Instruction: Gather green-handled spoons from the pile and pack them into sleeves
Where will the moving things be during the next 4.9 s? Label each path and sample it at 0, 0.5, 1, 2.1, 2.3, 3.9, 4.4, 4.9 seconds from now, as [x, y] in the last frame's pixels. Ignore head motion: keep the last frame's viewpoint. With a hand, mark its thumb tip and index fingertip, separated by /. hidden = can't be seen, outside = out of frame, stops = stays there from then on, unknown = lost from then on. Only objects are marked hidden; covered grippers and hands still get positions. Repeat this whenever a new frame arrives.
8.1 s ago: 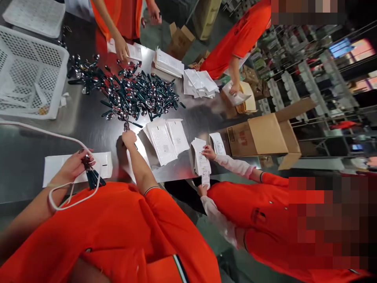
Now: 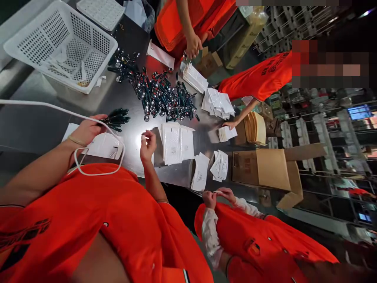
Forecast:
bunch of green-handled spoons: hidden [122, 120] [123, 124] [123, 130] [120, 128] [116, 141] [116, 145] [128, 149]
white packaging sleeve: [97, 144] [97, 144] [97, 144] [97, 144] [97, 144] [97, 144] [97, 144] [89, 142]
right hand: [140, 136]/[141, 131] [111, 133]/[118, 130] [113, 134]/[121, 134] [130, 132]/[133, 119] [133, 136]/[131, 123] [147, 138]/[150, 135] unknown

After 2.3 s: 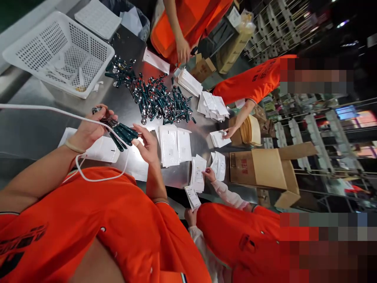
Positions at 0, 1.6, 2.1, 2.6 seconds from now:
bunch of green-handled spoons: [118, 131] [113, 145] [114, 148] [125, 152]
white packaging sleeve: [94, 147] [94, 147] [94, 147] [87, 144]
left hand: [106, 109]/[104, 108] [114, 124]/[111, 126] [127, 128]/[123, 128] [119, 150]/[113, 148]
right hand: [131, 138]/[128, 126] [145, 141]/[147, 138] unknown

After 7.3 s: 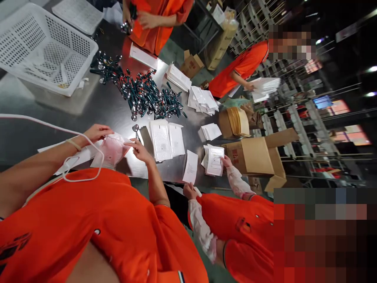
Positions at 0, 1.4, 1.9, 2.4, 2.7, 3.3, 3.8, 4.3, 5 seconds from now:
stack of white sleeves: [74, 156] [74, 156] [74, 148] [67, 138] [65, 138] [61, 134] stops
bunch of green-handled spoons: hidden hidden hidden [134, 105] [120, 119] [123, 141] [124, 139] [122, 139] [133, 130]
right hand: [135, 150]/[126, 148] [80, 91]/[77, 90] [94, 84]/[99, 75] [134, 112]/[137, 111] [126, 126]/[125, 123] [132, 139]/[133, 136] [122, 150]/[123, 149] [121, 146]/[125, 143] [137, 137]/[137, 134]

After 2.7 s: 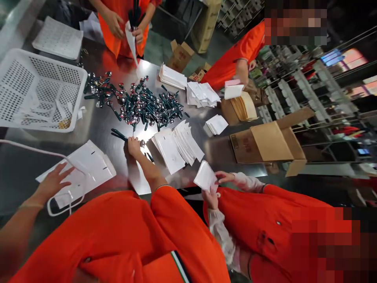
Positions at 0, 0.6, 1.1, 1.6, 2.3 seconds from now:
bunch of green-handled spoons: [124, 138] [132, 160] [132, 157] [131, 159] [139, 146]
left hand: [68, 180]/[74, 170] [88, 165]/[90, 159] [125, 170]/[125, 167] [123, 172]/[125, 171] [111, 167]/[107, 164]
right hand: [131, 143]/[129, 140] [141, 156]/[140, 152] [133, 168]/[133, 167] [131, 165]/[134, 161] [145, 152]/[144, 148]

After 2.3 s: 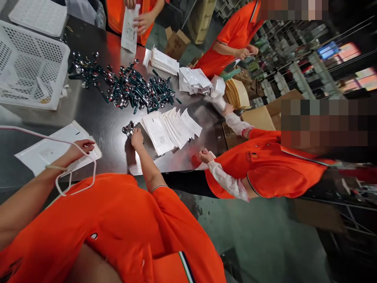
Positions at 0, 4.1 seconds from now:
bunch of green-handled spoons: [128, 130] [101, 153]
right hand: [135, 136]/[134, 132] [106, 154]/[100, 154]

